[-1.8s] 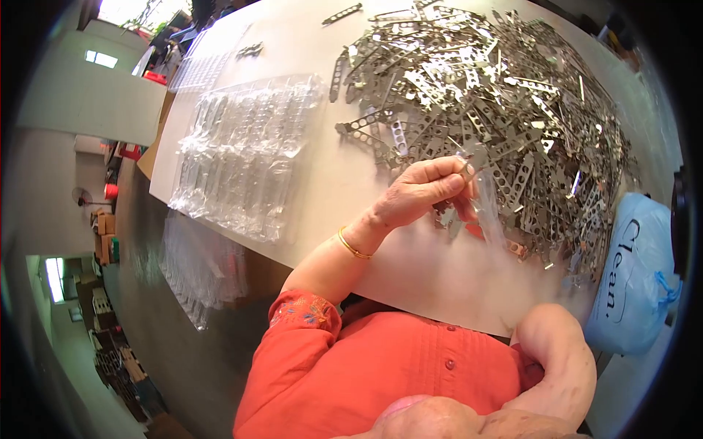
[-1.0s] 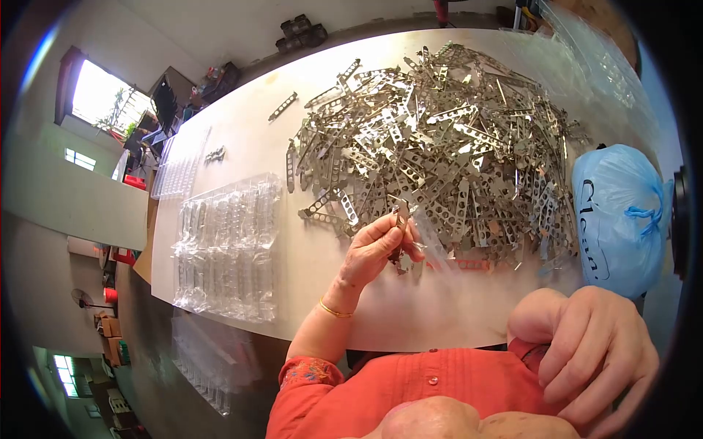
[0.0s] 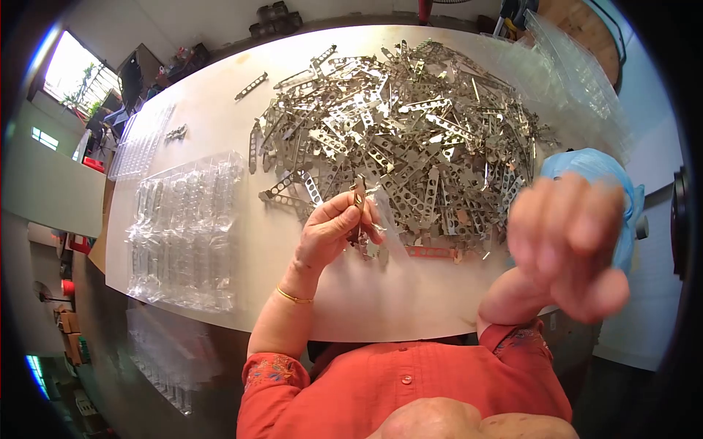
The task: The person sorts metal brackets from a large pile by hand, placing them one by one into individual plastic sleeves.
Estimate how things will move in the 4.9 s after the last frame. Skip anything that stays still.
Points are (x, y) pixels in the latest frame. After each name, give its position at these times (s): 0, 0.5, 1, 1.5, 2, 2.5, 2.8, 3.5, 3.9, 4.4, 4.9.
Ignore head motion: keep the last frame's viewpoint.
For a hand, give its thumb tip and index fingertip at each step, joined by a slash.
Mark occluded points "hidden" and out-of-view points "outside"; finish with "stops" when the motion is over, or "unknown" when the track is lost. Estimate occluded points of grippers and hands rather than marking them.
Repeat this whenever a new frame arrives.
perforated metal bracket: (358, 206) (363, 217) (358, 206) (383, 217) (371, 204) (369, 201) (362, 200) (352, 196) (356, 192) (359, 194) (361, 196)
clear plastic sleeve: (389, 225) (385, 224) (430, 184) (444, 182) (433, 182) (426, 187) (426, 184) (431, 184) (429, 187) (427, 188) (421, 188)
left hand: (353, 205)/(366, 218) (355, 214)/(368, 225) (355, 203)/(372, 213) (380, 219)/(389, 230) (370, 201)/(382, 212) (368, 204)/(378, 210) (364, 198)/(377, 206) (351, 192)/(365, 200) (355, 195)/(369, 205) (358, 197)/(370, 207) (362, 199)/(374, 202)
right hand: (611, 287)/(575, 225) (395, 224)/(389, 221) (439, 180)/(444, 189) (472, 171)/(468, 181) (448, 182)/(444, 188) (473, 172)/(460, 175) (486, 168)/(479, 168) (491, 169)/(491, 166) (490, 170)/(490, 168) (487, 171)/(488, 168) (469, 175)/(468, 174)

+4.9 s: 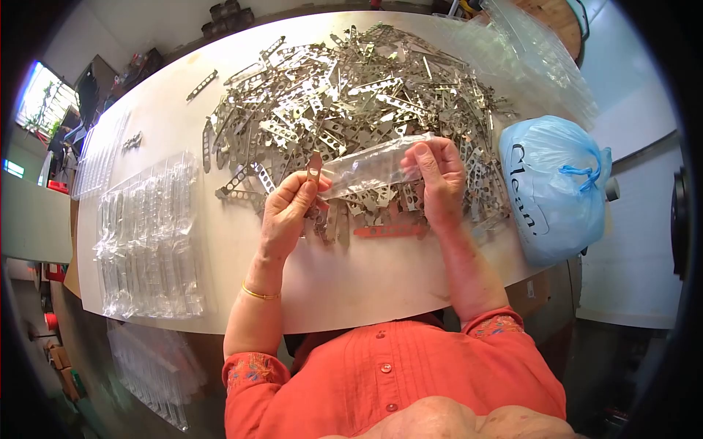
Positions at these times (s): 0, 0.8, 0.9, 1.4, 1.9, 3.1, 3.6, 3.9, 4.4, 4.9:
perforated metal bracket: (313, 180) (309, 178) (307, 178) (303, 176) (306, 179) (311, 195) (316, 199) (317, 201) (314, 200) (329, 208)
clear plastic sleeve: (373, 166) (376, 164) (375, 163) (375, 164) (375, 168) (377, 168) (391, 158) (390, 160) (402, 153) (404, 151)
left hand: (314, 183)/(327, 186) (312, 184)/(323, 182) (310, 182)/(321, 180) (305, 179)/(317, 179) (306, 179)/(322, 183) (302, 185)/(317, 191) (307, 185)/(326, 191) (308, 187)/(328, 193) (306, 188)/(325, 194) (326, 197)/(336, 210)
right hand: (422, 147)/(421, 147) (432, 144)/(432, 138) (432, 145)/(432, 138) (432, 149)/(435, 140) (429, 152)/(432, 143) (429, 152)/(430, 144) (408, 160)/(400, 151) (409, 158)/(404, 167) (435, 143)/(427, 154) (439, 142)/(431, 151)

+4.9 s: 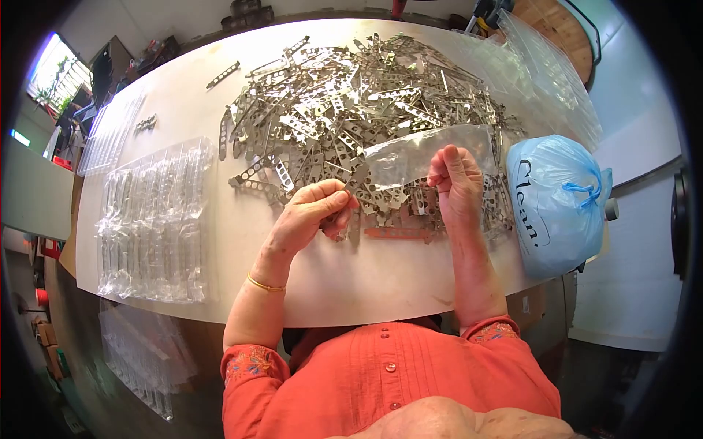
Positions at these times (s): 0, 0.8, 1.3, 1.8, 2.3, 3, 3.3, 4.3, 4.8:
perforated metal bracket: (347, 203) (346, 189) (362, 212) (364, 203) (362, 203) (382, 199) (377, 191) stops
clear plastic sleeve: (423, 156) (400, 176) (412, 202) (416, 184) (393, 171) (392, 188) (386, 180) (383, 185) (381, 189)
left hand: (346, 192)/(354, 205) (359, 200)/(362, 193) (373, 212)/(371, 214) (368, 212)/(374, 187) (361, 207)/(364, 195) (371, 208)/(378, 186) (359, 200)/(365, 190) (363, 202)/(372, 197) (353, 192)/(357, 186)
right hand: (456, 150)/(447, 158) (412, 172)/(410, 181) (373, 205)/(374, 203) (383, 204)/(385, 202) (376, 216)/(370, 202) (367, 220)/(360, 200) (389, 190)/(381, 176) (401, 179)/(394, 176) (401, 179)/(399, 186)

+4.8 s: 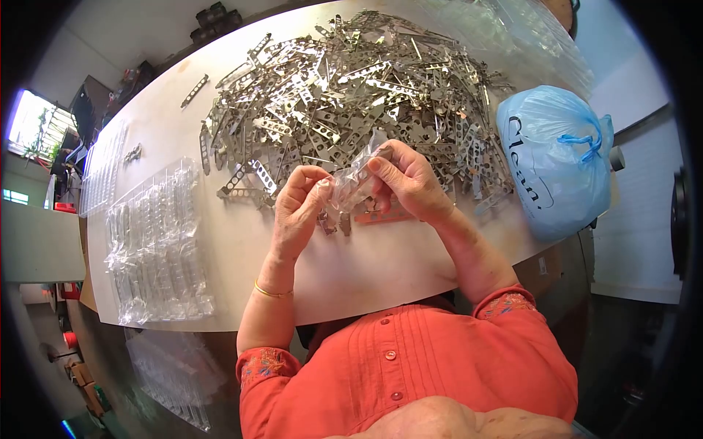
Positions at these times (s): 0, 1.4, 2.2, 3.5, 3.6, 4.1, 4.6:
perforated metal bracket: (357, 176) (365, 150) (350, 175) (315, 185) (281, 172) (111, 213) (121, 213)
clear plastic sleeve: (357, 176) (358, 159) (349, 171) (314, 178) (279, 169) (111, 215) (122, 214)
left hand: (329, 184)/(332, 177) (328, 187)/(332, 191) (340, 193)/(338, 172) (318, 185)/(313, 181) (284, 179)/(282, 174) (119, 226)/(118, 228) (124, 228)/(123, 228)
right hand: (374, 162)/(375, 169) (397, 141)/(394, 148) (374, 169)/(376, 168) (357, 196)/(354, 157) (356, 199)/(351, 159) (347, 224)/(335, 203) (346, 226)/(335, 207)

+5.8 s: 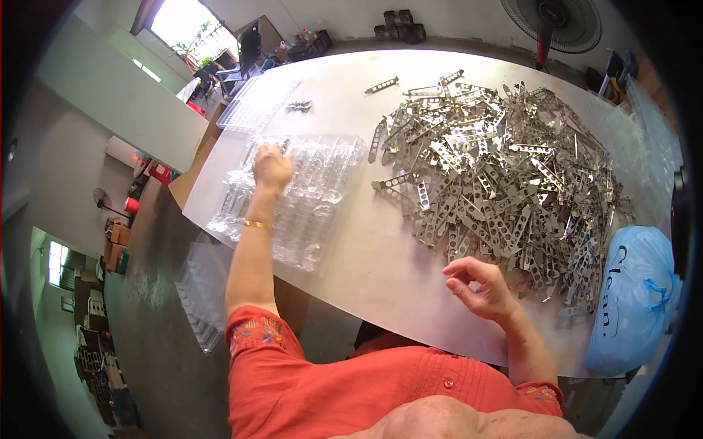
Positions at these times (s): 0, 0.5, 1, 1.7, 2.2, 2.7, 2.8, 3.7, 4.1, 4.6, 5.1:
perforated metal bracket: (283, 148) (273, 161) hidden hidden hidden hidden hidden hidden hidden hidden hidden
clear plastic sleeve: (283, 149) (273, 162) hidden hidden hidden hidden hidden hidden hidden hidden hidden
left hand: (290, 156)/(279, 147) (506, 354)/(538, 327) (519, 388)/(563, 362) (533, 372)/(555, 353) (533, 367)/(555, 347) (534, 365)/(553, 350) (530, 369)/(553, 352) (538, 364)/(547, 351) (539, 363)/(549, 350) (536, 363)/(550, 348) (517, 244)/(528, 240)
right hand: (452, 285)/(451, 273) (411, 329)/(393, 306) (414, 328)/(399, 308) (416, 320)/(400, 299) (431, 283)/(413, 278) (428, 283)/(414, 278) (427, 281)/(413, 278) (435, 290)/(417, 284) (436, 291)/(417, 283) (432, 289)/(418, 283) (417, 320)/(404, 298)

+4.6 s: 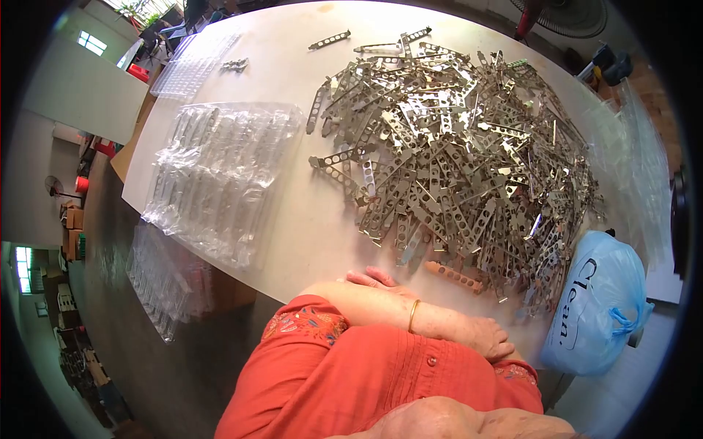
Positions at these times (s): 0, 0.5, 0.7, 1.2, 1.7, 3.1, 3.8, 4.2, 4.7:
perforated metal bracket: (336, 158) (336, 158) (339, 157) (346, 153) (412, 193) (443, 231) (437, 262) (436, 259) (454, 264)
left hand: (488, 362)/(504, 347) (478, 264)/(492, 262) (357, 159)/(360, 150) (336, 163)/(331, 157) (378, 190)/(380, 186) (410, 239)/(415, 214) (434, 267)/(432, 269) (430, 264)/(432, 268) (425, 264)/(431, 262)
right hand: (379, 278)/(364, 270) (363, 317)/(348, 295) (360, 327)/(346, 298) (361, 326)/(347, 299) (370, 310)/(364, 288) (471, 240)/(473, 221) (455, 257)/(463, 221) (450, 263)/(452, 225) (462, 251)/(434, 249)

